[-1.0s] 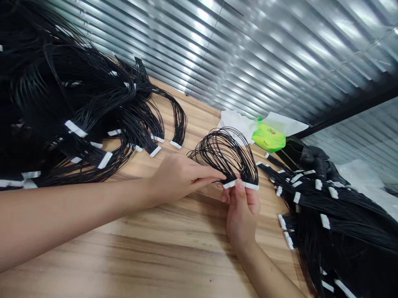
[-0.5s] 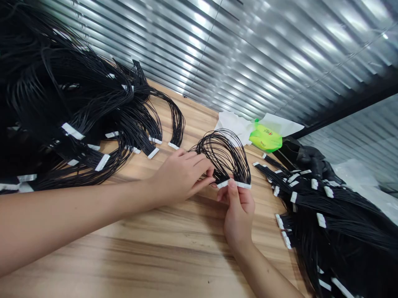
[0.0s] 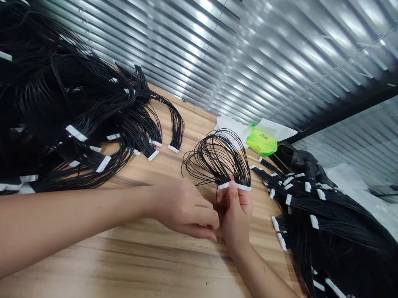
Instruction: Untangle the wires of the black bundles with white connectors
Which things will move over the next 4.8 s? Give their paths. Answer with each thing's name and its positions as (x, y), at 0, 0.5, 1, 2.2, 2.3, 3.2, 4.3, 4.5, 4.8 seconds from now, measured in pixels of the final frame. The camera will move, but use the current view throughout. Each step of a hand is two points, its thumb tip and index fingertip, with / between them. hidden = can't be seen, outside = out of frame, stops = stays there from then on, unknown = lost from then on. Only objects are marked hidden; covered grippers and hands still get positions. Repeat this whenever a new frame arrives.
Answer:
black wire bundle with white connectors: (221, 159) (213, 161) (203, 160) (221, 161) (220, 161) (213, 163) (221, 158) (222, 158) (216, 159)
left hand: (216, 233)/(209, 226) (212, 181)/(220, 177) (213, 185)/(212, 184) (207, 177)/(219, 180) (206, 177)/(219, 179) (210, 185)/(206, 182) (221, 233)/(200, 211) (220, 219)/(206, 214) (213, 178)/(221, 171)
right hand: (232, 182)/(225, 194) (223, 185)/(216, 194) (213, 186)/(209, 202) (231, 181)/(224, 188) (232, 181)/(224, 190) (223, 183)/(218, 195) (232, 180)/(224, 191) (234, 181)/(227, 188) (225, 183)/(219, 190)

